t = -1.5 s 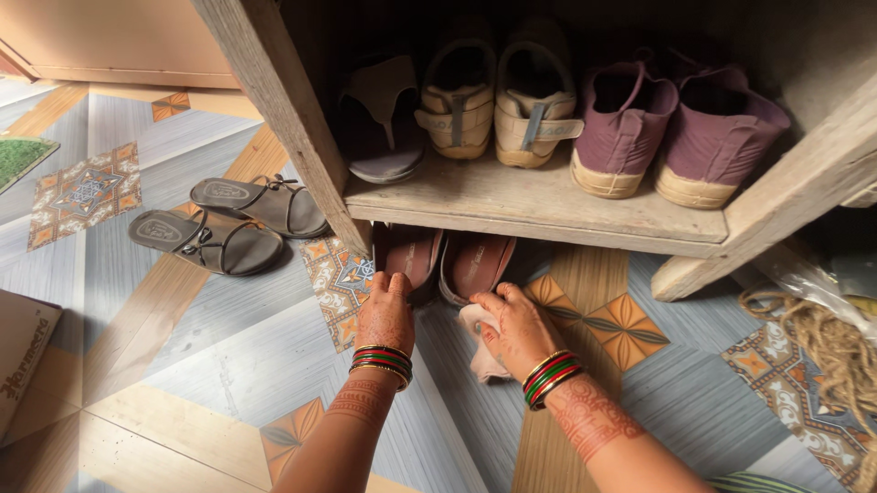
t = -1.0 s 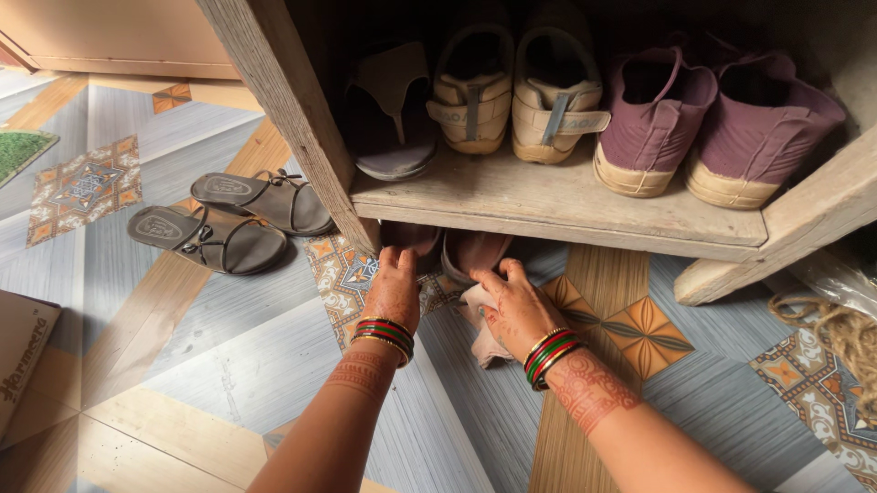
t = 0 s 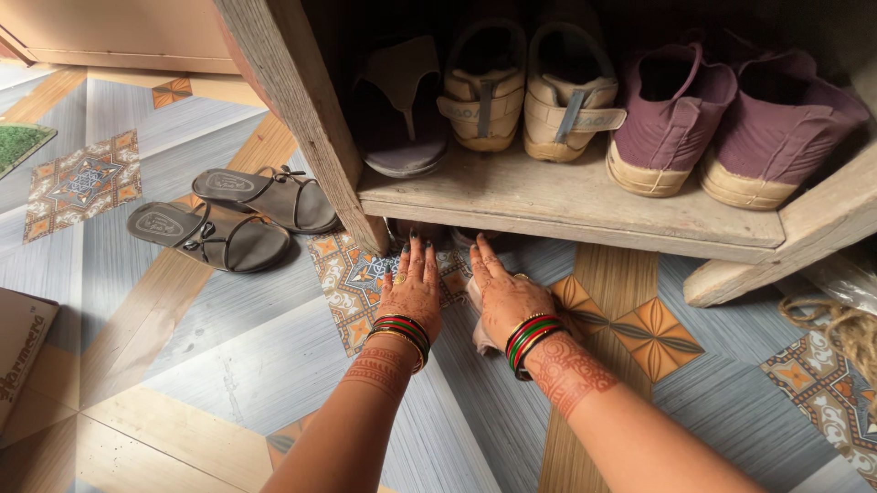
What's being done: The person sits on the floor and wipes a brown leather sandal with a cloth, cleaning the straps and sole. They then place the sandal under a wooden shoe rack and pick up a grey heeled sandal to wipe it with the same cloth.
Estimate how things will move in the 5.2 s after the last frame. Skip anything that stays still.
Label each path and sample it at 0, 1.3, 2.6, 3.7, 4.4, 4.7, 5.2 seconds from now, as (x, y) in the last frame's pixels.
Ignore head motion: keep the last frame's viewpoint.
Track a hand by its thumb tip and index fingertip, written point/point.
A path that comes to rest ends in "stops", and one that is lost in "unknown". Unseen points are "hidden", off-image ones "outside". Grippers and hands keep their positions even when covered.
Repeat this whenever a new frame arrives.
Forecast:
pale pink cloth: (482, 322) (343, 413) (318, 363) (471, 383) (544, 373) (550, 360) (466, 373)
grey heeled sandal: (211, 234) (211, 234) (166, 219) (368, 369) (432, 389) (463, 408) (460, 415)
left hand: (425, 291)/(427, 241) (293, 400)/(250, 342) (253, 230)/(217, 159) (351, 349)/(346, 347) (451, 478)/(458, 408) (420, 478)/(394, 403) (429, 450)/(424, 424)
right hand: (492, 297)/(476, 248) (348, 385)/(359, 347) (328, 341)/(332, 303) (481, 364)/(463, 331) (566, 363)/(550, 326) (573, 350)/(562, 313) (475, 418)/(449, 379)

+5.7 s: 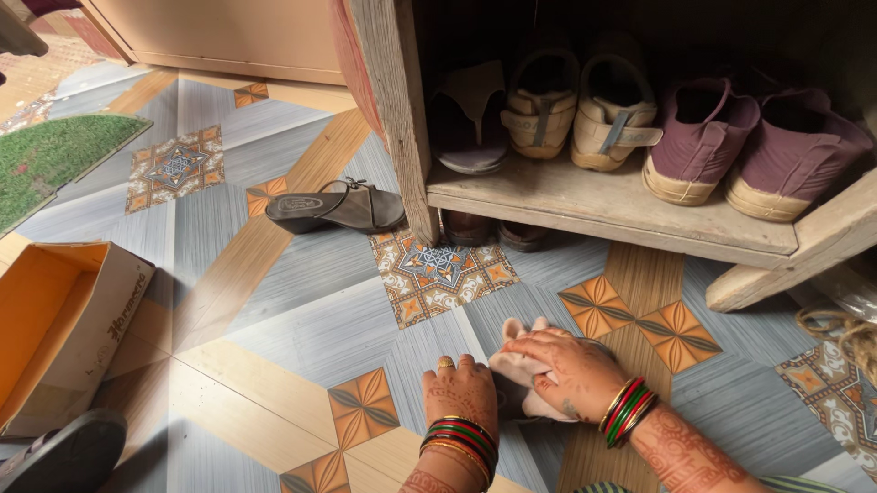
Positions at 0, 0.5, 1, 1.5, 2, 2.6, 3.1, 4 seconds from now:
pale pink cloth: (523, 359) (534, 350) (568, 308) (570, 368) (581, 338) (611, 361) (579, 375) (576, 401)
grey heeled sandal: (502, 390) (507, 385) (484, 354) (494, 368) (494, 367) (497, 356) (497, 358) (488, 370)
left hand: (494, 399)/(476, 382) (500, 419)/(480, 378) (459, 389)/(447, 359) (458, 386)/(451, 361) (462, 380)/(455, 358) (457, 381)/(452, 355) (465, 382)/(455, 356) (483, 406)/(484, 335)
right hand: (537, 384)/(507, 345) (543, 353)/(528, 333) (583, 303)/(591, 278) (565, 380)/(549, 363) (592, 331)/(589, 313) (610, 338)/(610, 336) (570, 357)/(579, 341) (552, 400)/(543, 322)

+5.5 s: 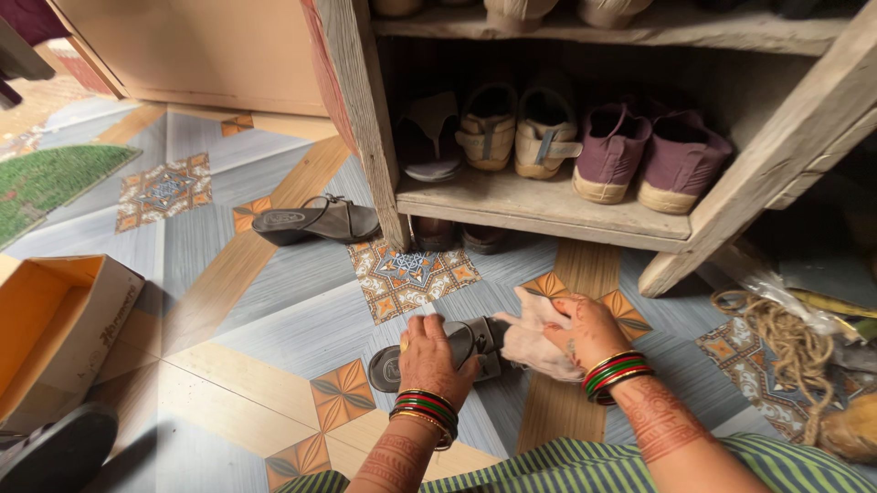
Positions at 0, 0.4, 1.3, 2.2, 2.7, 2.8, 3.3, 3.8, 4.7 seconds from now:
pale pink cloth: (536, 337) (541, 330) (556, 338) (488, 334) (523, 330) (493, 333) (504, 340) (460, 343) (539, 341)
grey heeled sandal: (452, 356) (458, 358) (450, 372) (469, 367) (458, 376) stops
left hand: (476, 368)/(441, 323) (493, 390)/(456, 357) (528, 342)/(469, 318) (465, 323)/(488, 339) (511, 385)/(482, 349) (509, 395)/(492, 344) (489, 398)/(493, 354) (491, 400)/(498, 378) (505, 374)/(503, 357)
right hand: (548, 327)/(553, 308) (556, 316)/(558, 299) (569, 328)/(562, 320) (501, 363)/(486, 332) (530, 334)/(516, 321) (507, 341)/(486, 325) (504, 335)/(482, 328) (464, 342)/(454, 337) (541, 304)/(537, 294)

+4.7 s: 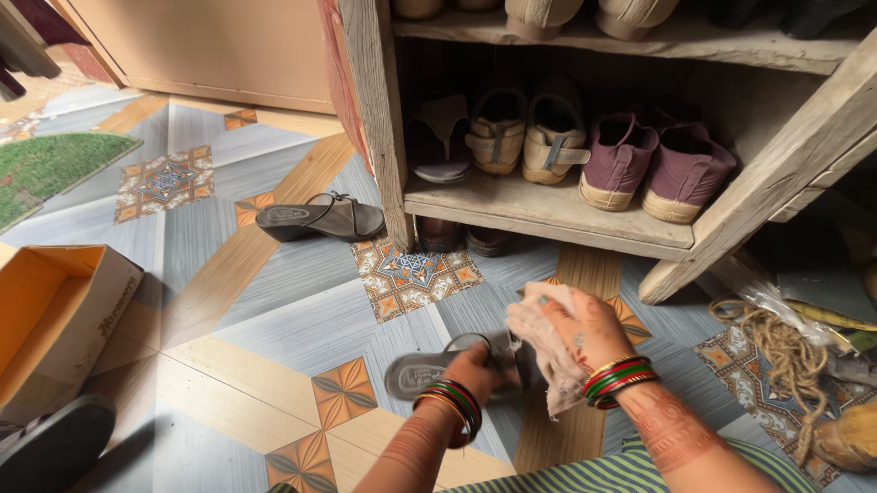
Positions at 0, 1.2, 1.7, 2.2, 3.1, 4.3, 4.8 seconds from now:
pale pink cloth: (547, 342) (480, 361) (480, 399) (540, 337) (530, 377) (514, 361) (486, 350)
left hand: (509, 375)/(508, 358) (414, 321)/(458, 338) (428, 324)/(454, 346) (467, 390)/(440, 348) (447, 408)/(437, 352) (456, 402)/(428, 342) (470, 394)/(421, 344)
right hand: (549, 305)/(545, 295) (497, 376)/(487, 341) (488, 384)/(475, 361) (543, 329)/(546, 300) (529, 360)/(521, 346) (506, 352)/(508, 336) (485, 380)/(486, 353)

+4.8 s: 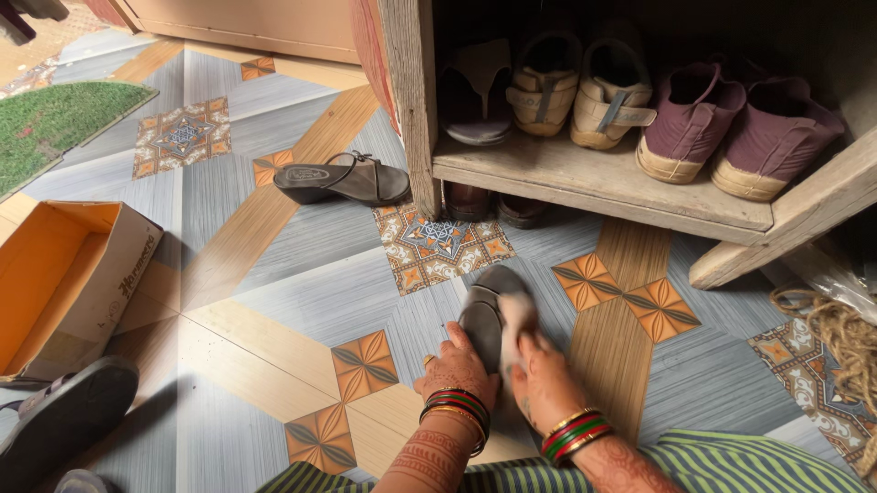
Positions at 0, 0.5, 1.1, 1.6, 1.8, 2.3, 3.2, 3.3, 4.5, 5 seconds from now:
pale pink cloth: (517, 333) (522, 323) (523, 333) (508, 337) (544, 330) (499, 326) (494, 314) (498, 326) (521, 342) (496, 334)
grey heeled sandal: (486, 340) (489, 337) (491, 339) (487, 334) (502, 339) (493, 332) stops
left hand: (498, 380)/(446, 323) (505, 390)/(448, 328) (511, 399)/(451, 329) (515, 393)/(451, 330) (523, 380)/(469, 342) (481, 371)/(452, 294) (470, 359)/(469, 301) (470, 361)/(468, 301) (467, 361)/(453, 298) (472, 368)/(456, 301)
right hand: (514, 365)/(516, 336) (527, 336)/(523, 314) (530, 338)/(521, 320) (524, 366)/(506, 342) (546, 324)/(547, 297) (515, 379)/(506, 339) (501, 361)/(498, 341) (506, 364)/(507, 350) (523, 369)/(522, 350) (503, 358)/(495, 338)

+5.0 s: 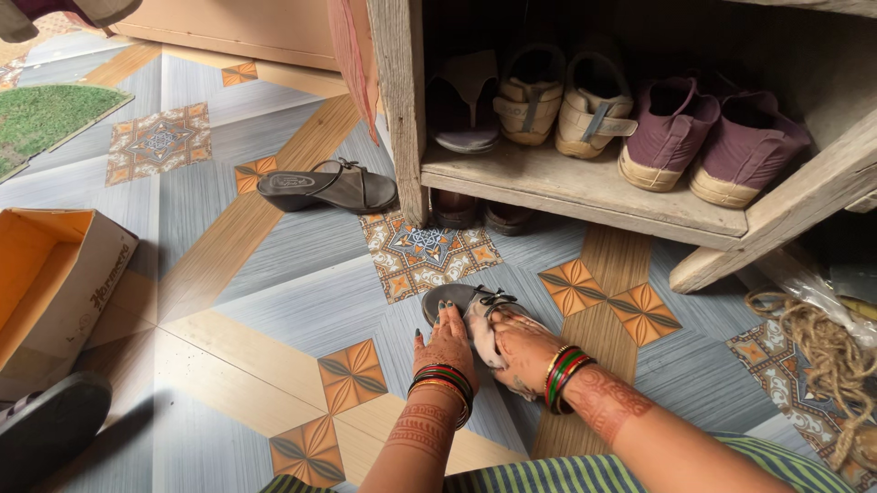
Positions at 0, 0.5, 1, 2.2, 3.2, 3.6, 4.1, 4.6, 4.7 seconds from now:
pale pink cloth: (488, 336) (495, 326) (498, 321) (500, 341) (508, 340) (548, 380) (608, 363) (542, 366) (546, 369)
grey heeled sandal: (486, 329) (490, 331) (487, 326) (495, 324) (497, 325) (505, 332) (526, 340) (518, 337) (517, 337)
left hand: (463, 370)/(446, 303) (470, 366)/(450, 302) (477, 364)/(453, 304) (480, 368)/(462, 303) (478, 348)/(459, 303) (491, 356)/(457, 305) (487, 353)/(494, 287) (507, 360)/(513, 299) (508, 362)/(510, 301)
right hand: (494, 359)/(487, 340) (483, 328)/(482, 315) (498, 316)/(500, 312) (499, 384)/(504, 343) (510, 384)/(497, 330) (585, 411)/(536, 350) (626, 384)/(610, 356) (551, 391)/(537, 339) (560, 383)/(536, 339)

